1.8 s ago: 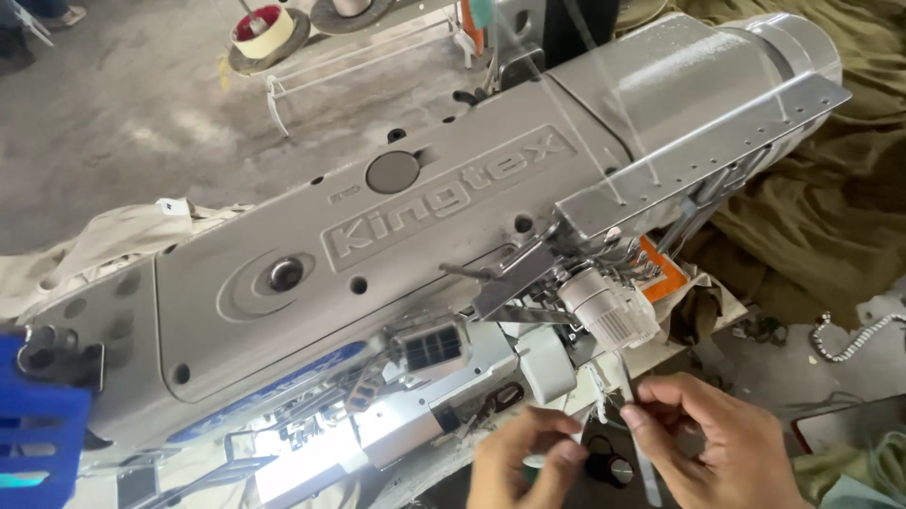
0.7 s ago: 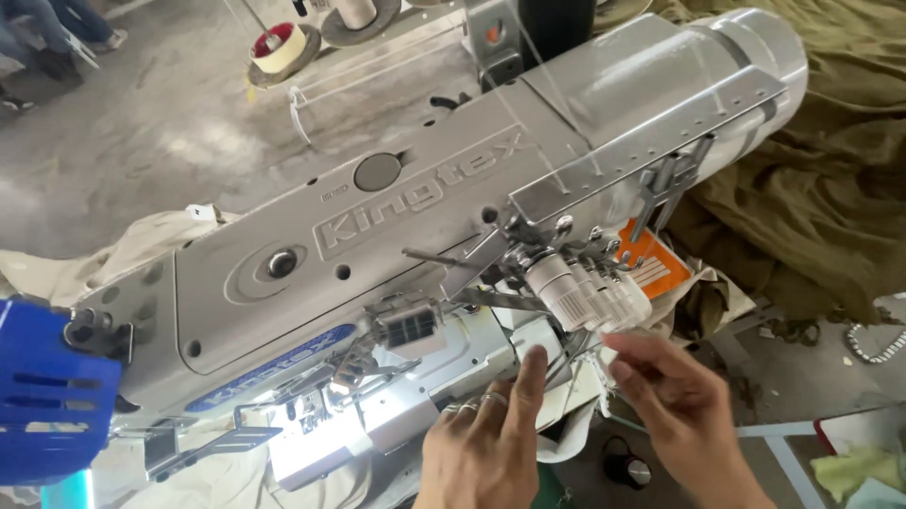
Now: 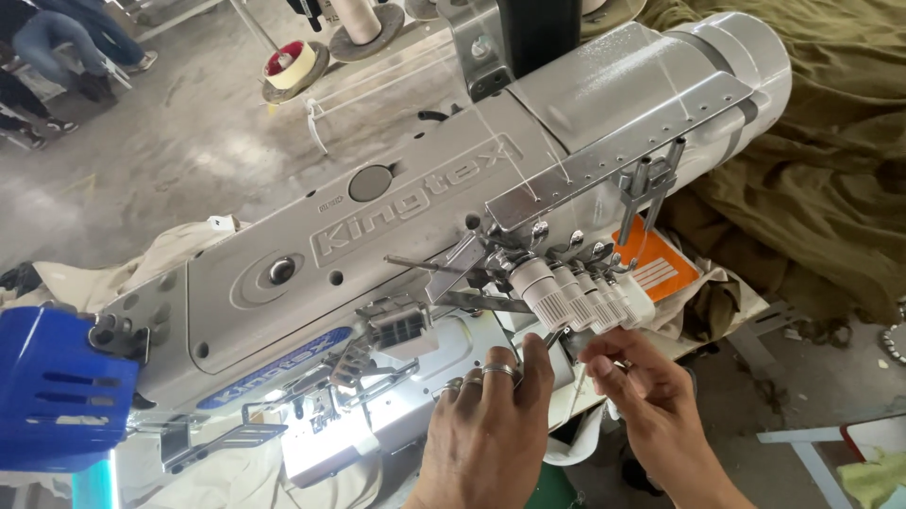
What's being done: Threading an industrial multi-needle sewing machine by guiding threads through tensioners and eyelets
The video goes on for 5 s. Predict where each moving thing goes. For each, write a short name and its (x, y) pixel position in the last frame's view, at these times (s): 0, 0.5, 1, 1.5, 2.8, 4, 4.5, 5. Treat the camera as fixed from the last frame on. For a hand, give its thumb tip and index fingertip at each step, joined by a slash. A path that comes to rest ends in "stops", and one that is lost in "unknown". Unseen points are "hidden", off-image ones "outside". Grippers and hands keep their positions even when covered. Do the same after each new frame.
metal tweezers: (542, 348) (546, 341) hidden hidden hidden hidden (515, 352) (510, 370)
left hand: (518, 374)/(528, 338) (518, 371)/(530, 335) (528, 362)/(532, 327) (517, 375)/(525, 336) (522, 365)/(523, 332) (507, 395)/(506, 364) (512, 365)/(525, 349) (500, 397)/(506, 379)
right hand: (595, 359)/(583, 356) (599, 360)/(586, 353) (594, 358)/(585, 359) (592, 360)/(583, 361) (591, 361)/(582, 367) (588, 364)/(587, 359) (587, 362)/(589, 346) (589, 364)/(591, 329)

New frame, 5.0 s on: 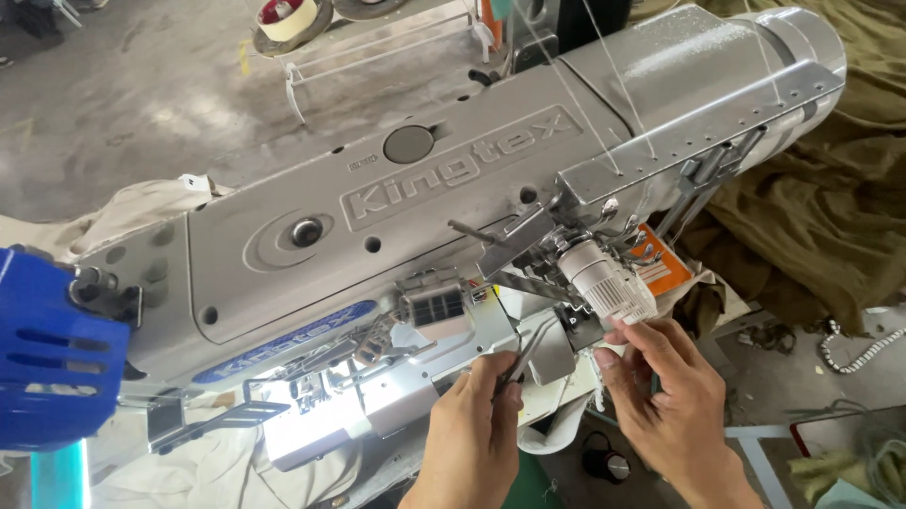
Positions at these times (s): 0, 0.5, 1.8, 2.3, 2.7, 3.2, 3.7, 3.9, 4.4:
metal tweezers: (521, 359) (566, 410) (634, 405) (666, 408) (674, 409) (629, 423) (644, 396) (642, 393) (652, 397)
left hand: (511, 386)/(516, 368) (573, 428)/(571, 428) (638, 415)/(646, 423) (664, 396)/(692, 413) (666, 390)/(703, 414) (642, 451)/(624, 468) (523, 428)/(520, 405) (530, 384)/(521, 326) (517, 399)/(520, 376)
right hand: (604, 357)/(610, 322) (618, 401)/(595, 385) (614, 361)/(598, 377) (616, 343)/(595, 370) (617, 331)/(604, 370) (616, 415)/(587, 409) (647, 369)/(602, 342) (645, 366)/(601, 354) (645, 349)/(608, 364)

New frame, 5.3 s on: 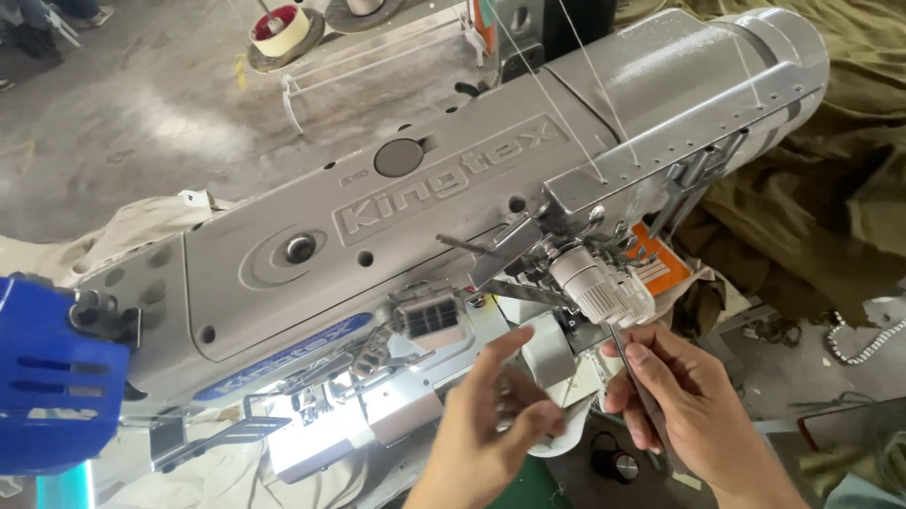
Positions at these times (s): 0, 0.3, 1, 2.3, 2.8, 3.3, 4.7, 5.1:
metal tweezers: (643, 394) (646, 395) (631, 402) (637, 347) (638, 346) (658, 366) (630, 340) (653, 388)
left hand: (552, 407)/(536, 334) (587, 379)/(569, 316) (602, 369)/(579, 325) (600, 355)/(588, 307) (602, 349)/(589, 312) (607, 359)/(582, 333) (596, 364)/(588, 308) (572, 363)/(567, 328)
right hand: (637, 346)/(606, 356) (638, 349)/(613, 357) (627, 359)/(611, 367) (646, 365)/(636, 361) (647, 368)/(639, 373) (670, 388)/(658, 352) (680, 385)/(648, 344) (648, 399)/(638, 371)

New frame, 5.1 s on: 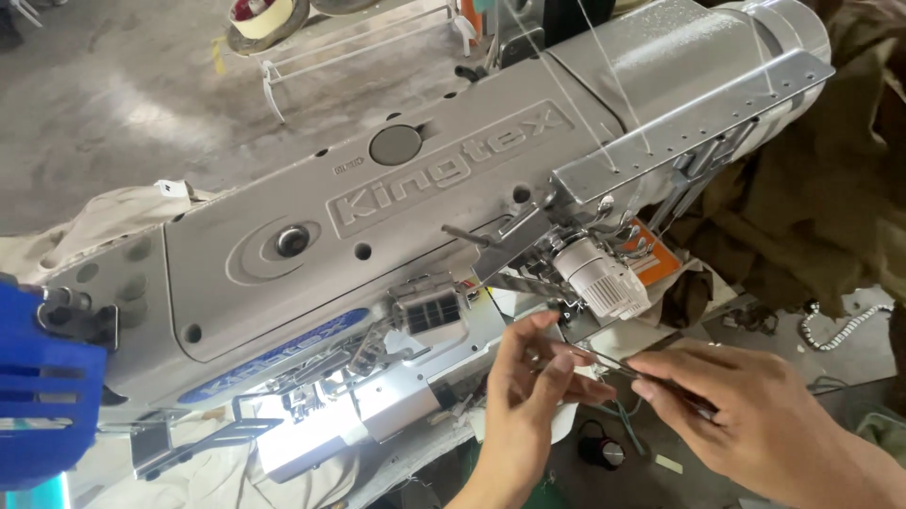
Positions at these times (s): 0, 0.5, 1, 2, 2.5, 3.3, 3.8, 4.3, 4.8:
metal tweezers: (644, 378) (643, 343) (647, 349) (620, 356) (616, 357) (611, 340) stops
left hand: (565, 354)/(559, 320) (592, 367)/(572, 330) (575, 328)/(575, 331) (569, 335)/(567, 342) (567, 336)/(563, 343) (583, 356)/(560, 309) stops
right hand: (639, 388)/(629, 361) (659, 368)/(645, 343) (660, 370)/(648, 360) (635, 369)/(617, 376) (625, 372)/(611, 375) (613, 353)/(617, 349) (621, 350)/(624, 342) stops

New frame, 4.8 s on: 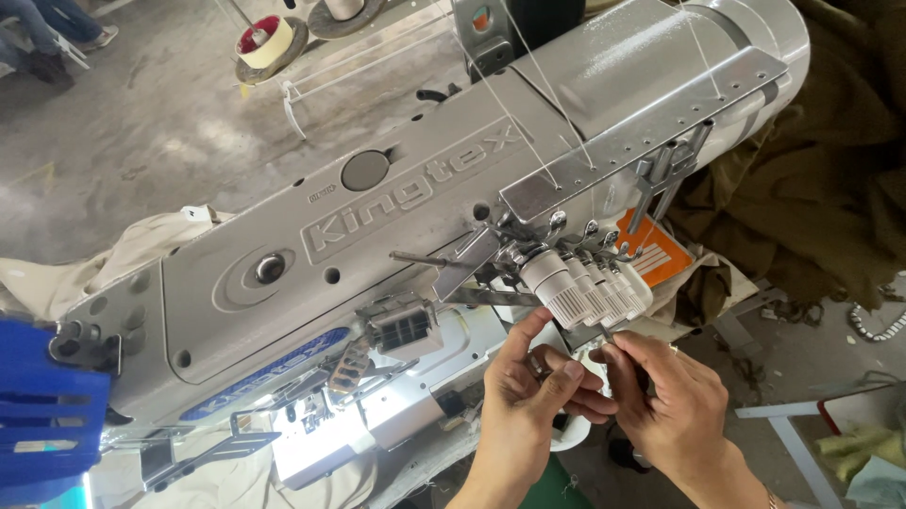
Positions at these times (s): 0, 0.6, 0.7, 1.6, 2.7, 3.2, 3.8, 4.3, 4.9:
left hand: (576, 362)/(557, 311) (572, 363)/(554, 312) (574, 361)/(555, 311) (574, 362)/(556, 310) (576, 336)/(574, 328) (570, 326)/(573, 334) (571, 326)/(575, 336) (567, 337)/(558, 320) (566, 355)/(561, 320)
right hand: (613, 349)/(617, 344) (611, 347)/(616, 342) (610, 346)/(615, 341) (610, 350)/(613, 343) (628, 367)/(621, 374) (627, 369)/(611, 372) (628, 375)/(614, 375) (614, 354)/(615, 345) (607, 354)/(608, 350)

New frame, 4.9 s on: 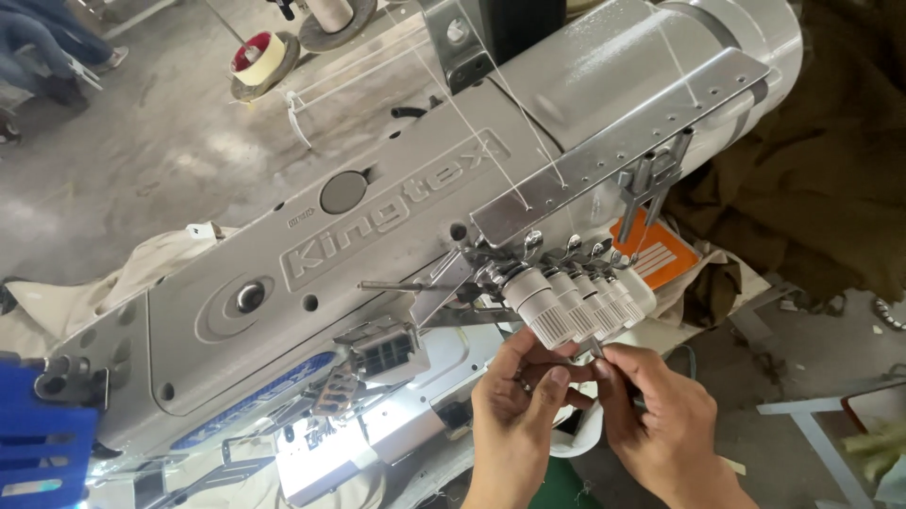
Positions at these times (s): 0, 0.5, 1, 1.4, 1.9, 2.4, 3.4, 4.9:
left hand: (562, 367)/(557, 330) (554, 373)/(544, 327) (556, 374)/(543, 328) (554, 367)/(550, 339) (578, 341)/(564, 353) (570, 334)/(565, 344) (568, 359)/(562, 356) (568, 365)/(562, 350)
right hand: (606, 363)/(608, 360) (601, 370)/(605, 362) (601, 367)/(607, 360) (597, 379)/(600, 367) (606, 384)/(603, 393) (617, 391)/(606, 389) (603, 366)/(607, 360) (594, 372)/(603, 368)

